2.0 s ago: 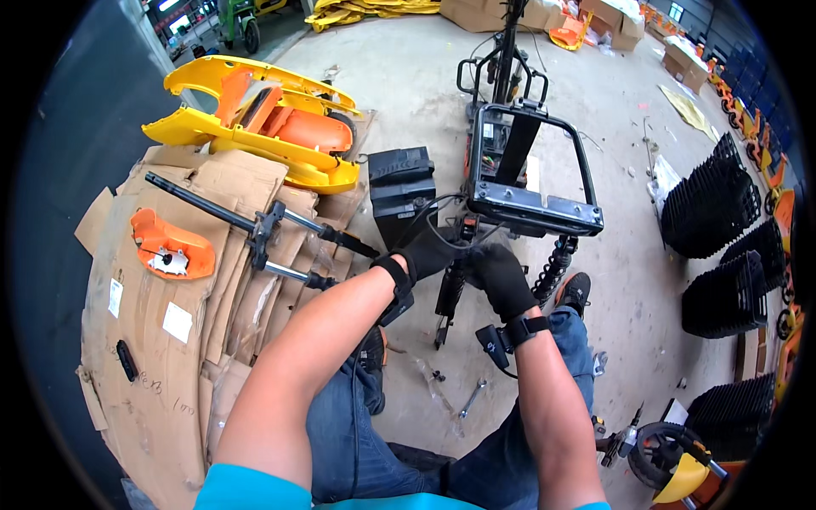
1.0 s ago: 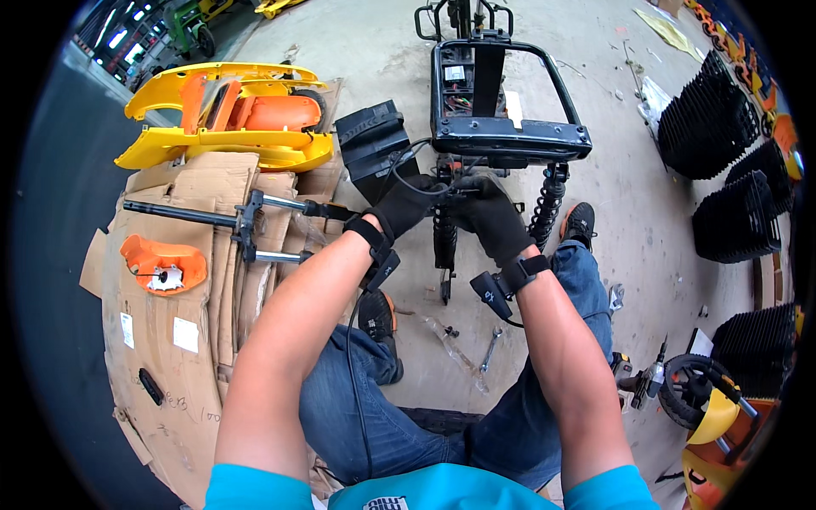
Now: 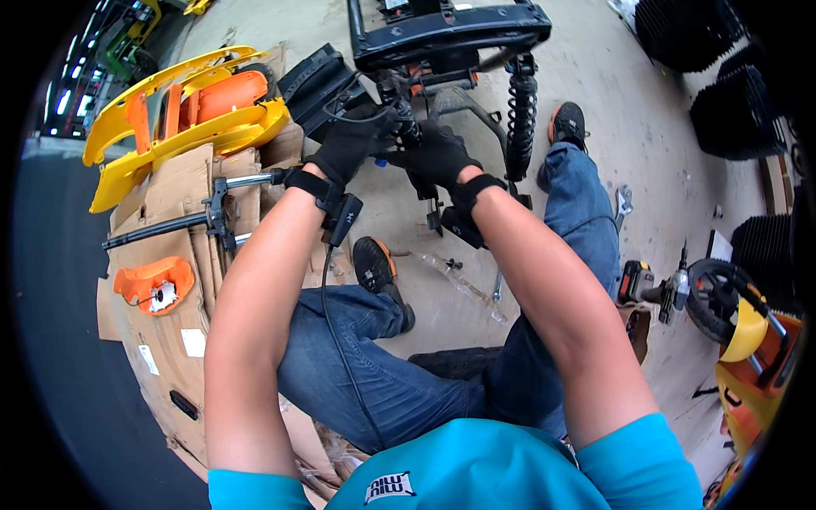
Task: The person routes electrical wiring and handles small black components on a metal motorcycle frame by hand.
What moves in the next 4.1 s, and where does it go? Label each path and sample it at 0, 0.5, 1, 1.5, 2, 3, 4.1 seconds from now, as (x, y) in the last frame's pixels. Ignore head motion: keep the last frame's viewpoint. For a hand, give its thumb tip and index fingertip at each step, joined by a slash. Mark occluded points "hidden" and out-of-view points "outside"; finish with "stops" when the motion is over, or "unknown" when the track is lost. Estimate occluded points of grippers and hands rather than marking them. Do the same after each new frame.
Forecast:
black coil-spring shock absorber: (411, 138) (409, 137) (417, 146) (420, 145) (418, 148) (421, 150) (425, 146)
left hand: (397, 131)/(401, 116) (394, 116)/(400, 114) (389, 141)/(392, 139) (393, 130)/(393, 126) (383, 115)/(390, 111) (389, 120)/(395, 111) (391, 139)/(393, 136)
right hand: (391, 157)/(407, 142) (387, 144)/(401, 129) (407, 135)/(410, 121) (412, 133)/(416, 127) (411, 139)/(414, 129) (415, 147)/(416, 131) (417, 147)/(421, 135)

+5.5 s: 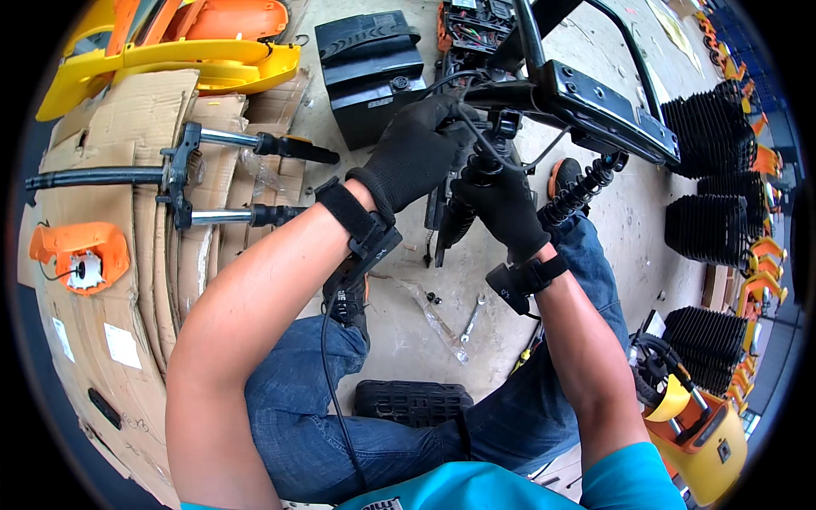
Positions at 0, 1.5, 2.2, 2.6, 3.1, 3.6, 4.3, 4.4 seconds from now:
left hand: (461, 129)/(473, 120) (467, 120)/(472, 118) (471, 122)/(474, 117) (477, 123)/(476, 116) stops

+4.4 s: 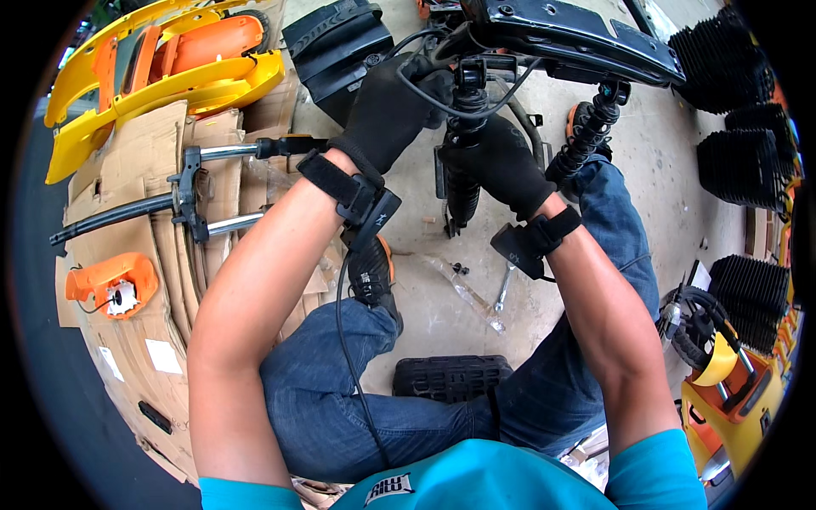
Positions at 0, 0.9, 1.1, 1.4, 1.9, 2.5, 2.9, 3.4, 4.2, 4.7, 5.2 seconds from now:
left hand: (448, 79)/(449, 82) (448, 85)/(450, 77) (450, 85)/(458, 80) (451, 93)/(456, 91) (454, 81)/(469, 88) stops
right hand: (447, 153)/(456, 138) (444, 144)/(454, 119) (442, 145)/(451, 118) (444, 147)/(451, 121) (505, 122)/(507, 105) (513, 95)/(501, 76) (506, 91)/(496, 81) (502, 87)/(494, 76) (495, 85)/(490, 84) (494, 84)/(485, 76) (491, 85)/(485, 72)

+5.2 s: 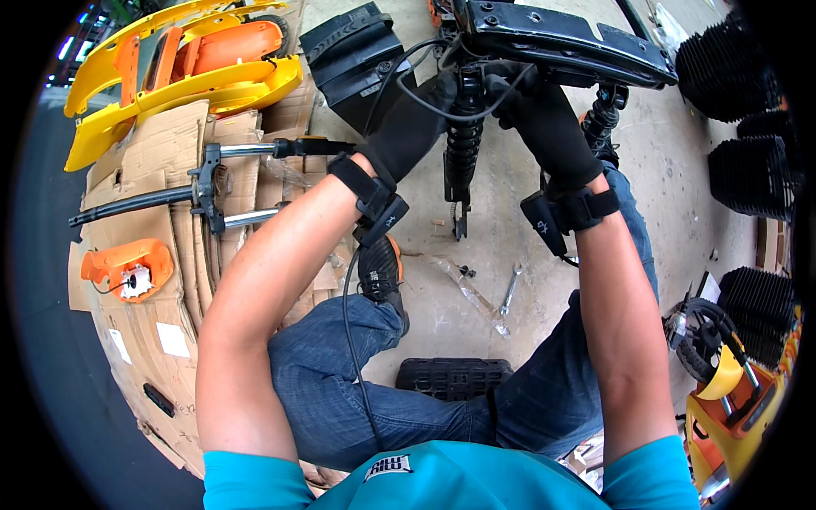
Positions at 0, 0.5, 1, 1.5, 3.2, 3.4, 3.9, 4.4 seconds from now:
left hand: (459, 79)/(479, 91) (460, 78)/(452, 89) (459, 82)/(462, 91) (466, 78)/(455, 95) stops
right hand: (495, 91)/(490, 79) (503, 95)/(494, 83) (504, 89)/(495, 95) (504, 89)/(498, 97) (506, 89)/(495, 89) (501, 89)/(492, 84) stops

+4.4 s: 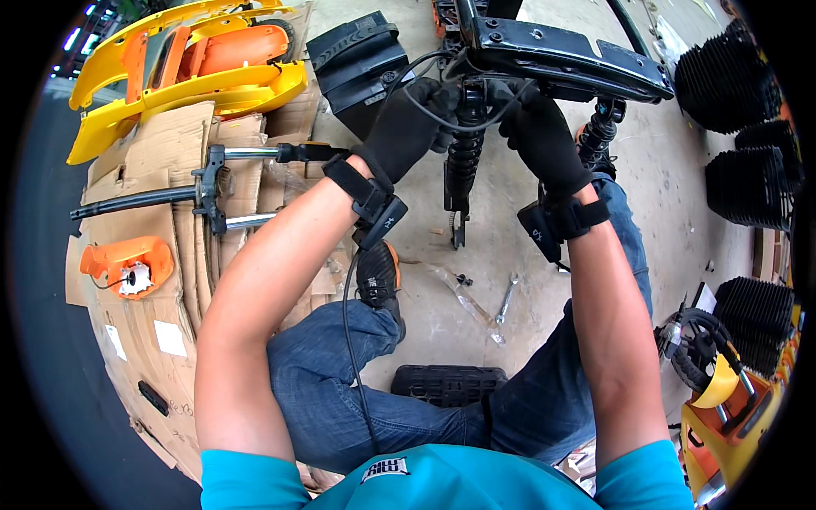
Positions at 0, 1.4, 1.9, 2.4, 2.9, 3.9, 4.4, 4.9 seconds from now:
left hand: (457, 89)/(454, 108) (457, 90)/(455, 108) (455, 89)/(454, 109) (452, 95)/(449, 108) (446, 95)/(454, 92) (451, 95)/(457, 97) (452, 109)/(456, 96) (450, 109)/(453, 96)

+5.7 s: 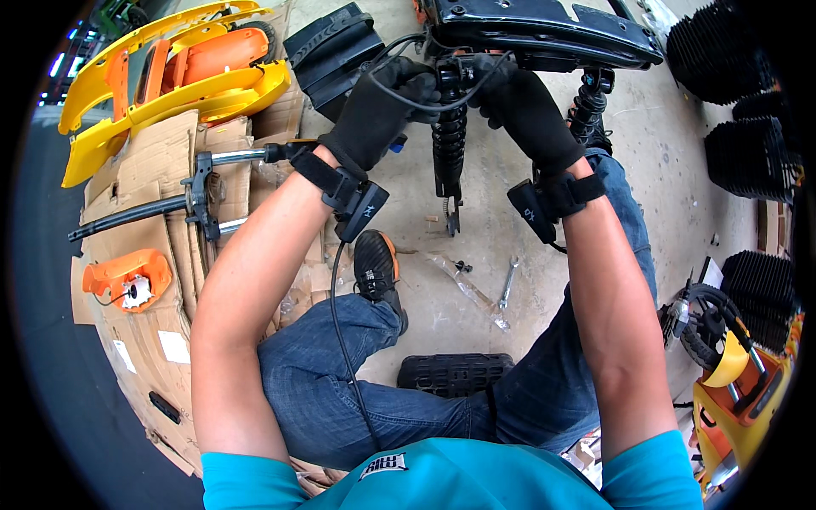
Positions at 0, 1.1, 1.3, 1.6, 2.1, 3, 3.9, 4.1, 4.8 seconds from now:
right hand: (475, 79)/(470, 85) (469, 87)/(464, 76) (464, 80)/(461, 72) stops

